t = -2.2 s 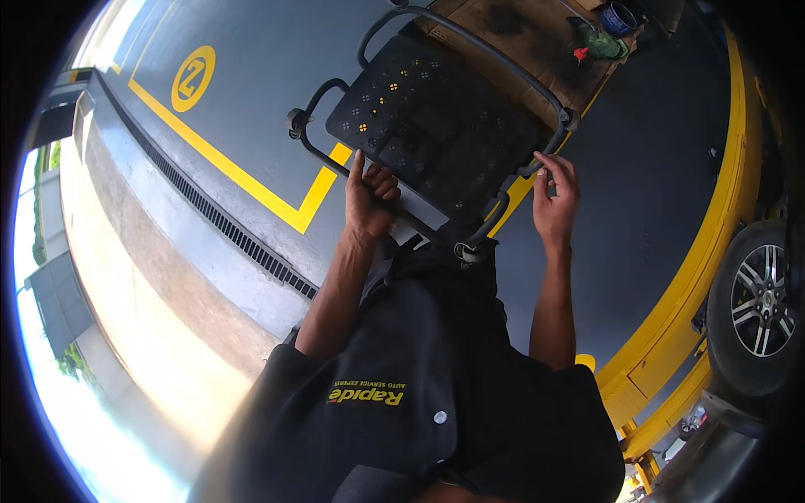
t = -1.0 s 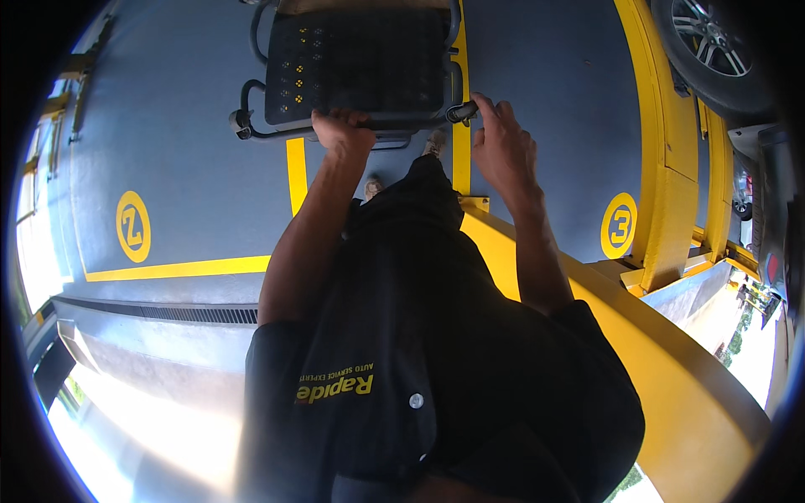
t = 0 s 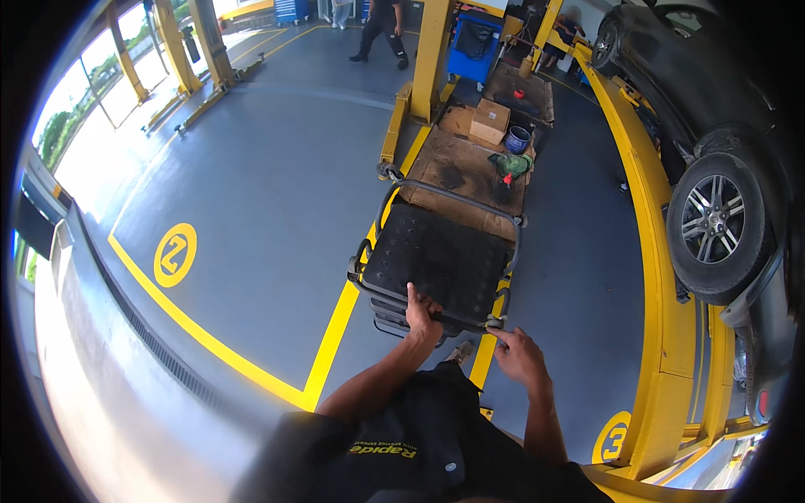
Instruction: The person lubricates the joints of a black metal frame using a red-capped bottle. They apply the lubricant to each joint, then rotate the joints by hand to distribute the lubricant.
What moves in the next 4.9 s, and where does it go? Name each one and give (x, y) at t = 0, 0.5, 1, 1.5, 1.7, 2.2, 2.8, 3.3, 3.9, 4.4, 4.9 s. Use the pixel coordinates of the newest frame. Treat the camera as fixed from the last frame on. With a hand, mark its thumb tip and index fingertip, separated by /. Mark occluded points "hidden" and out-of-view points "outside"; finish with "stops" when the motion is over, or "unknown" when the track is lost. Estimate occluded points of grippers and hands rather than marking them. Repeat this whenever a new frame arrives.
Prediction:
left hand: (407, 282)/(421, 298) (436, 294)/(445, 299) (437, 294)/(447, 297) (434, 294)/(444, 296) stops
right hand: (501, 348)/(498, 327) (513, 339)/(515, 320) (506, 341)/(502, 326) (517, 343)/(513, 329) (505, 342)/(499, 318) (509, 350)/(501, 334) (511, 345)/(505, 328) stops

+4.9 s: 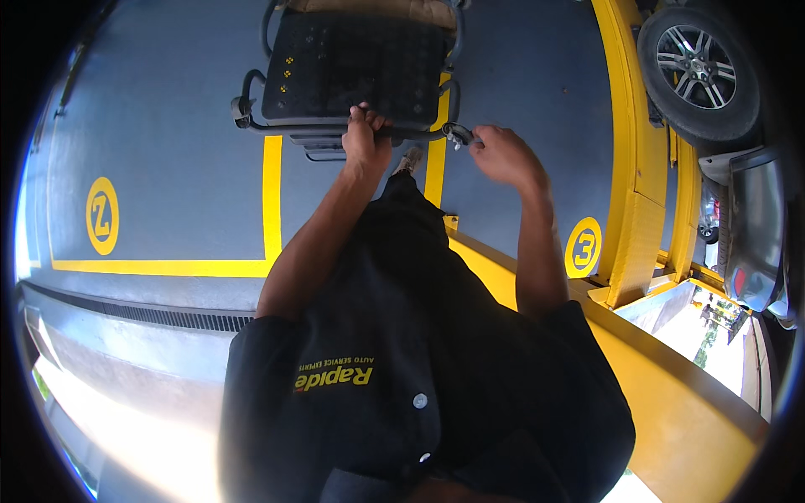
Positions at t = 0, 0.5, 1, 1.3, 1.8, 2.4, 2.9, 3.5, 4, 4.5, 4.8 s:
right hand: (470, 145)/(463, 129) (472, 141)/(460, 121) (477, 138)/(467, 122) (474, 137)/(466, 117) (468, 152)/(457, 141) (463, 147)/(453, 132) (461, 155)/(450, 142) (463, 147)/(453, 133) (465, 145)/(451, 132) (463, 146)/(451, 135) (464, 139)/(456, 123)

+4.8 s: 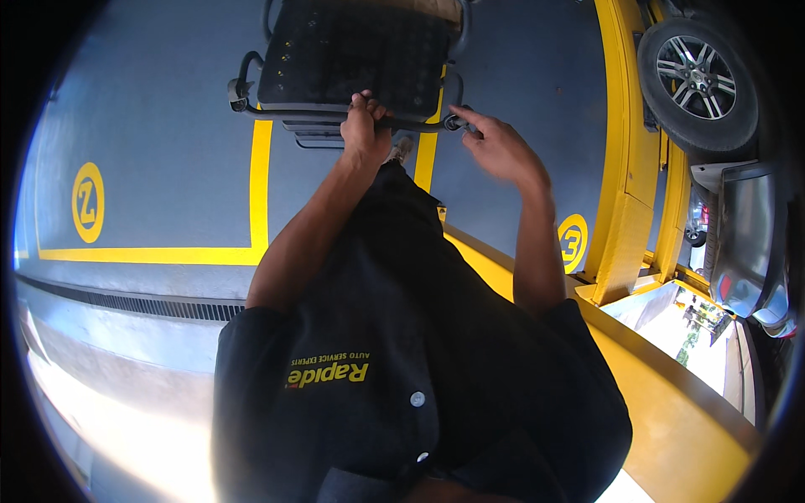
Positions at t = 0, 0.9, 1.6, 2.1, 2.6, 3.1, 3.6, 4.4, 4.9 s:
black metal chair frame with casters: (356, 53) (357, 57) (379, 65) (373, 92) (413, 109) (411, 109) (411, 108) (411, 108) (388, 93)
left hand: (355, 93)/(368, 92) (353, 94)/(367, 93) (331, 98)/(343, 97) (322, 100)/(337, 98) (329, 97)/(346, 96) (333, 96)/(350, 91) (335, 95)/(350, 92) (336, 93)/(352, 92) (338, 100)/(354, 98)
right hand: (465, 135)/(457, 118) (477, 128)/(483, 95) (449, 157)/(443, 127) (473, 142)/(460, 126) (479, 163)/(458, 144) (493, 129)/(474, 110) (477, 156)/(462, 145) (486, 144)/(470, 127) (477, 135)/(466, 111)

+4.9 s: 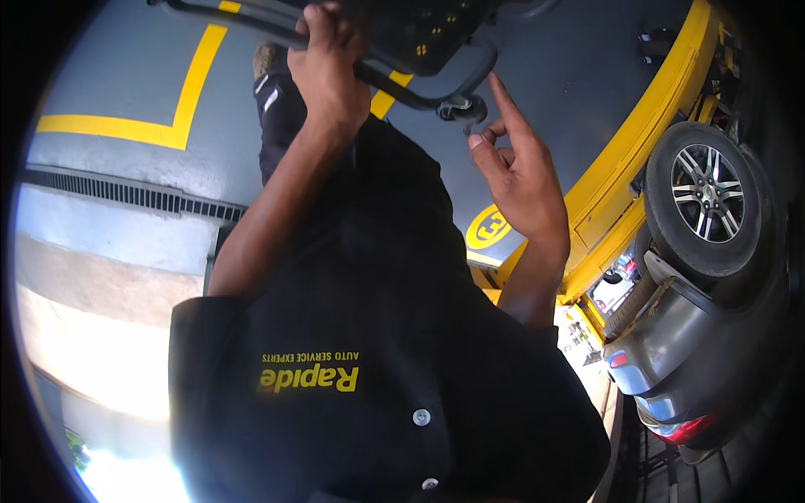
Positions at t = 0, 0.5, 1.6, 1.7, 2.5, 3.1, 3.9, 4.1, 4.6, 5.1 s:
black metal chair frame with casters: (390, 25) outside outside outside outside outside outside outside outside outside
left hand: (314, 7)/(338, 12) (272, 28)/(309, 33) (350, 38)/(375, 39) (352, 39)/(378, 38) (371, 29)/(382, 27) (364, 20)/(378, 25) (361, 21)/(369, 18) (364, 24)/(375, 27) (351, 39)/(371, 48) (346, 39)/(368, 45)
right hand: (477, 145)/(480, 101) outside outside (260, 2)/outside outside outside (251, 1)/outside outside unknown

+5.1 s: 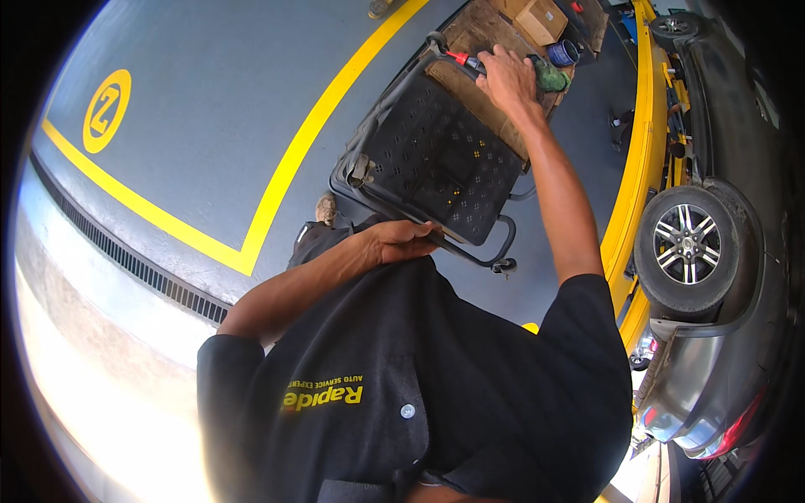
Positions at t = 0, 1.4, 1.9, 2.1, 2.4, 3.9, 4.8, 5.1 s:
black metal chair frame with casters: (440, 156) (438, 155) (440, 154) (440, 155) (439, 157) (445, 168) (459, 174) (460, 179)
red-capped lubricant bottle: (483, 68) (484, 61) (482, 57) (489, 55) (512, 85) (500, 99) stops
left hand: (431, 224)/(442, 227) (430, 224)/(438, 227) (428, 223)/(437, 228) (427, 222)/(436, 227) (423, 222)/(434, 231) (332, 161)/(322, 161) (389, 167)/(381, 158) (343, 180)/(347, 167)
right hand: (481, 78)/(482, 61) (486, 72)/(484, 52) (482, 68)/(482, 48) (487, 66)/(495, 47) (501, 87)/(512, 81) (428, 204)/(427, 222) (426, 186)/(422, 206) (433, 189)/(425, 206)

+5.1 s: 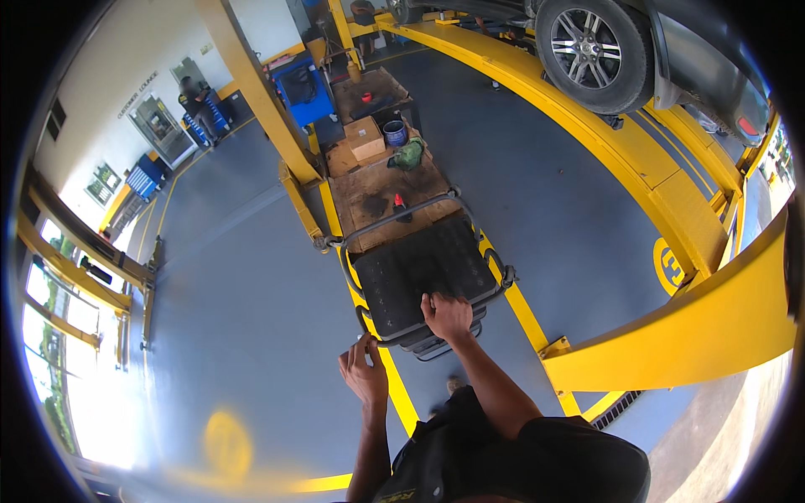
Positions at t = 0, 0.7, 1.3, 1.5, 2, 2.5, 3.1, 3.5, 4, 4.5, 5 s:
left hand: (371, 345)/(366, 338) (378, 344)/(369, 343) (377, 350)/(372, 338) (355, 358)/(347, 351) (387, 341)/(377, 335) (367, 354)/(362, 343) (376, 352)/(363, 342) (367, 331)/(361, 326) (383, 346)/(361, 347) (367, 354)/(355, 349) (392, 347)/(384, 342)

